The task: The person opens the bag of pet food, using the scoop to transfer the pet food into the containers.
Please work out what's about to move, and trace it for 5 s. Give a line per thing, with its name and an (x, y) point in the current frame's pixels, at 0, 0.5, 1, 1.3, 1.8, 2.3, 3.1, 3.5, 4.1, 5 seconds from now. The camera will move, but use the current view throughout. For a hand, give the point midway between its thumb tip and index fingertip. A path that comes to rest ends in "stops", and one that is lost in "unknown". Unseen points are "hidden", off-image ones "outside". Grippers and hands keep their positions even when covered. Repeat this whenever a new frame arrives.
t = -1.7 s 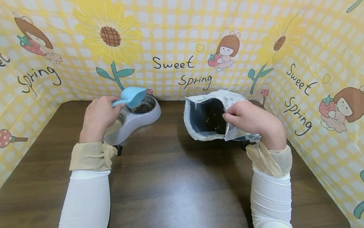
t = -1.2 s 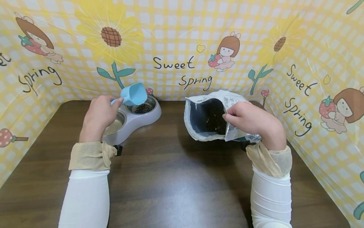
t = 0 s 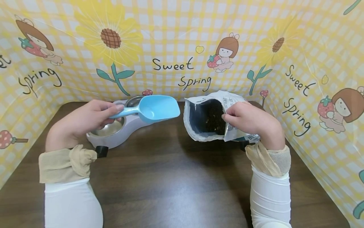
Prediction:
blue plastic scoop: (155, 109) (178, 114) (194, 117) (201, 117) (205, 115) (205, 118) (206, 123) stops
left hand: (117, 114) (143, 118) (166, 121) (181, 124) (189, 125) (190, 128) (190, 132) (189, 131) (185, 129) (184, 129)

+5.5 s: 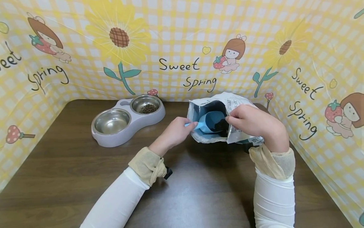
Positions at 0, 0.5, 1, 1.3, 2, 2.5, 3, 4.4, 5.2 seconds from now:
blue plastic scoop: (210, 122) (209, 122) (209, 120) (209, 120) (208, 123) (208, 122) (208, 121) (190, 119) (162, 110)
left hand: (189, 128) (188, 127) (185, 125) (184, 125) (182, 127) (182, 126) (180, 125) (156, 120) (126, 113)

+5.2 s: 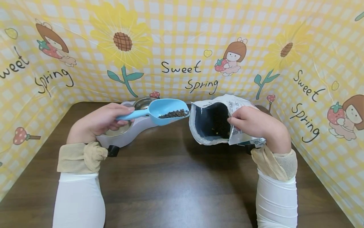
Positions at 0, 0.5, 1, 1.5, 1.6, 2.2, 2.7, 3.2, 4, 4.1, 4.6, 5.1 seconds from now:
blue plastic scoop: (164, 111) (137, 96) (136, 99) (138, 102) stops
left hand: (128, 115) (109, 106) (113, 108) (115, 110) (116, 110) (117, 110) (118, 109) (119, 109) (121, 111) (122, 111) (125, 110) (124, 107)

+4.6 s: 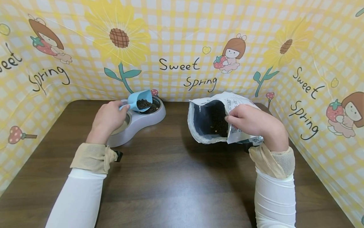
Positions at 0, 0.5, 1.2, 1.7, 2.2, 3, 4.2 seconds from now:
blue plastic scoop: (139, 101) (138, 101) (136, 100) (136, 100) (134, 100) (133, 99) (135, 95)

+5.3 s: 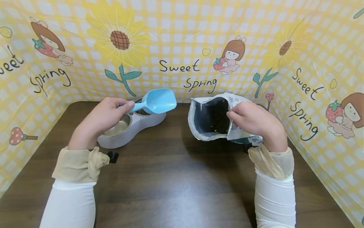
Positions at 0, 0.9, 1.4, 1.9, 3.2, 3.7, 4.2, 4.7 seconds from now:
blue plastic scoop: (156, 102) (190, 117) (202, 119) (203, 116) (210, 121) stops
left hand: (127, 109) (158, 122) (173, 125) (185, 124) (193, 131) stops

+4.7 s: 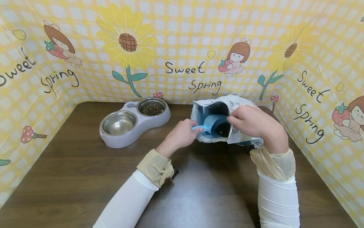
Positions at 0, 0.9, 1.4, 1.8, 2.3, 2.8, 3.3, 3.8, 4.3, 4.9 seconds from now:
blue plastic scoop: (214, 125) (213, 124) (213, 123) (213, 123) (213, 124) (212, 124) (212, 123) (211, 121) (209, 121) (207, 120)
left hand: (195, 131) (195, 129) (194, 129) (192, 129) (191, 128) (188, 130) (187, 129) (184, 127) (180, 127) (177, 125)

